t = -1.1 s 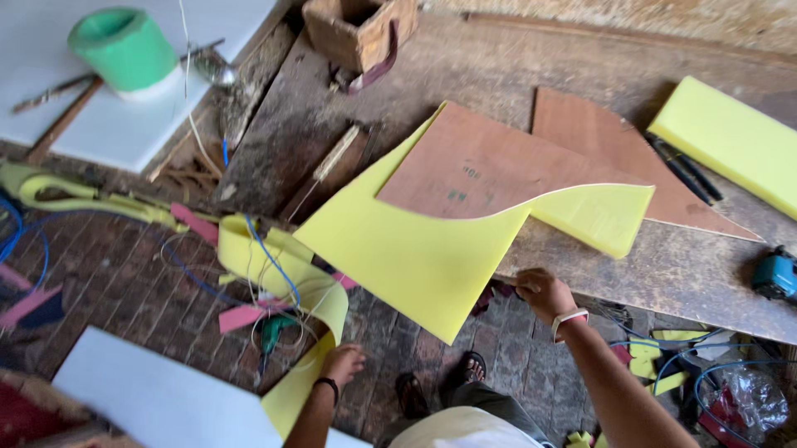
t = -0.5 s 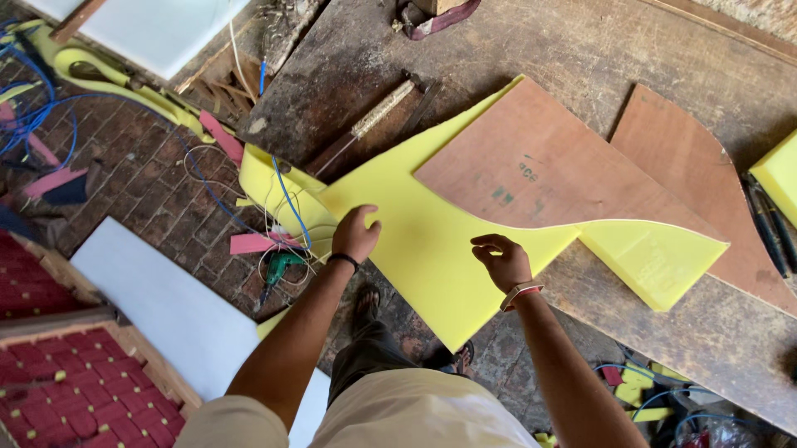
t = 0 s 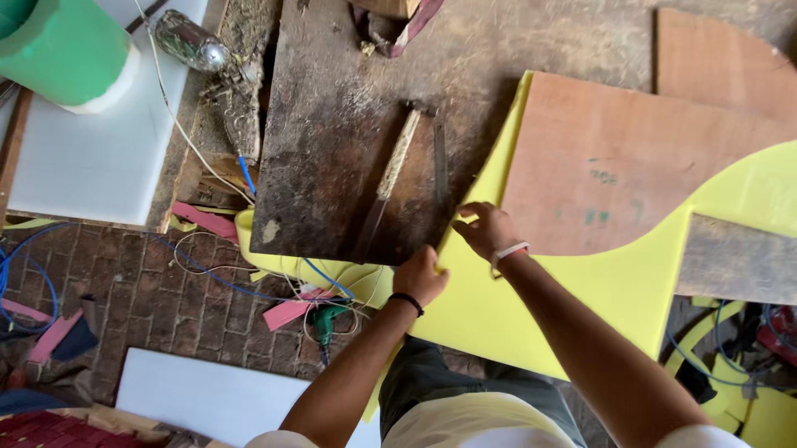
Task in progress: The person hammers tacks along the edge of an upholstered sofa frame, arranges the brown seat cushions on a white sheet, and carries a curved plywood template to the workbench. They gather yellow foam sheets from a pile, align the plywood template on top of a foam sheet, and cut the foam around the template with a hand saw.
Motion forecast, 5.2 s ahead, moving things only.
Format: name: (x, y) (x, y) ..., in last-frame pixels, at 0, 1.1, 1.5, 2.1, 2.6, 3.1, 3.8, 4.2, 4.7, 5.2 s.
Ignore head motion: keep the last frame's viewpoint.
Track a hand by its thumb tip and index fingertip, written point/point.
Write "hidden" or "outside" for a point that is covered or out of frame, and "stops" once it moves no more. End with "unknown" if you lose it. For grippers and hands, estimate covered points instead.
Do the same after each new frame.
large yellow foam sheet: (579, 271) (596, 314) (592, 306) (607, 300) (609, 294) (603, 294) (598, 313) (605, 314) (627, 311) (628, 296)
curved plywood template with green stamp: (610, 162) (618, 194) (616, 188) (616, 188) (616, 188) (616, 188) (616, 188) (613, 198) (626, 202) (634, 193)
long metal saw blade: (440, 164) (440, 164) (447, 213) (547, 168) (539, 130) (534, 137) (537, 330) (606, 384) (607, 243) (593, 233)
left hand: (446, 270)/(431, 260) (463, 272)/(471, 285) (447, 260)/(456, 280) (496, 274)/(493, 228) (486, 302)/(496, 227) (490, 305)/(499, 229) (493, 302)/(502, 227) (502, 284)/(490, 226) (513, 270)/(496, 258) (487, 282)/(477, 258)
right hand: (454, 223)/(461, 211) (462, 262)/(469, 248) (471, 266)/(475, 255) (512, 224)/(522, 214) (516, 175)/(530, 142) (527, 196)/(529, 163) (521, 376)/(527, 345) outside/(590, 423) (568, 275)/(568, 274) (563, 252)/(559, 249)

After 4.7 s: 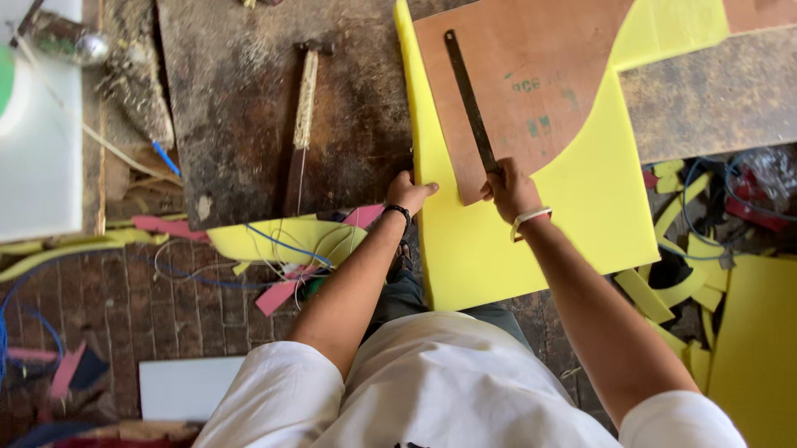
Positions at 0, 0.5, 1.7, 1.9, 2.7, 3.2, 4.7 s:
large yellow foam sheet: (548, 187) (542, 169) (555, 166) (553, 170) (535, 181) (523, 186) (434, 222)
curved plywood template with green stamp: (523, 77) (519, 61) (519, 61) (519, 61) (514, 67) (521, 69) (469, 124)
long metal saw blade: (472, 102) (463, 103) (450, 191) (445, 190) (634, 47) (582, 122) (414, 201)
left hand: (443, 180)/(428, 174) (420, 197)/(407, 178) (423, 186)/(413, 174) (426, 183)/(416, 171) (444, 214)/(424, 208) (414, 208)/(384, 203) (361, 253)/(350, 255)
right hand: (486, 166)/(488, 166) (479, 146)/(477, 145) (473, 178)/(480, 179) (469, 182)/(475, 184) (635, 138)/(630, 138) (590, 168)/(583, 168) (482, 203)/(463, 190)

